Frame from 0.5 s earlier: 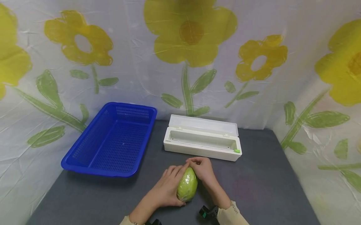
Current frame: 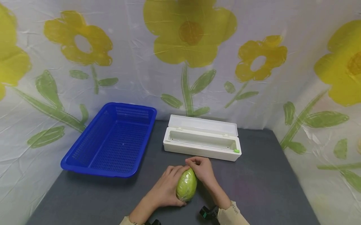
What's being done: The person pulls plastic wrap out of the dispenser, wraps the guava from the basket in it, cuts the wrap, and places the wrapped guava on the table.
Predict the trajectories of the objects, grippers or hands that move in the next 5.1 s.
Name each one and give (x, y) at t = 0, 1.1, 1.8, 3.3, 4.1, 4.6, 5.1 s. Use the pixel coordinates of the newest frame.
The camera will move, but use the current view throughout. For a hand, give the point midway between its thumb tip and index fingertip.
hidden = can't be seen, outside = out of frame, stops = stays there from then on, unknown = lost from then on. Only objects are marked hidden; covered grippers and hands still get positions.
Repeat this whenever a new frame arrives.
green guava in plastic wrap: (187, 184) (179, 180) (181, 179) (186, 179) (184, 184) stops
left hand: (185, 184) (178, 180) (175, 178) (180, 178) (180, 182) stops
right hand: (183, 160) (177, 168) (178, 176) (182, 177) (180, 182) stops

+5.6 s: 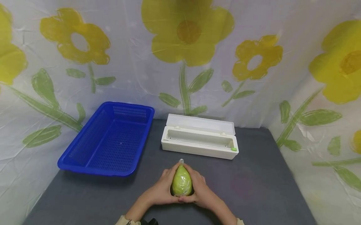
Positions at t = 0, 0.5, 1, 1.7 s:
left hand: (179, 179) (178, 178) (173, 177) (170, 176)

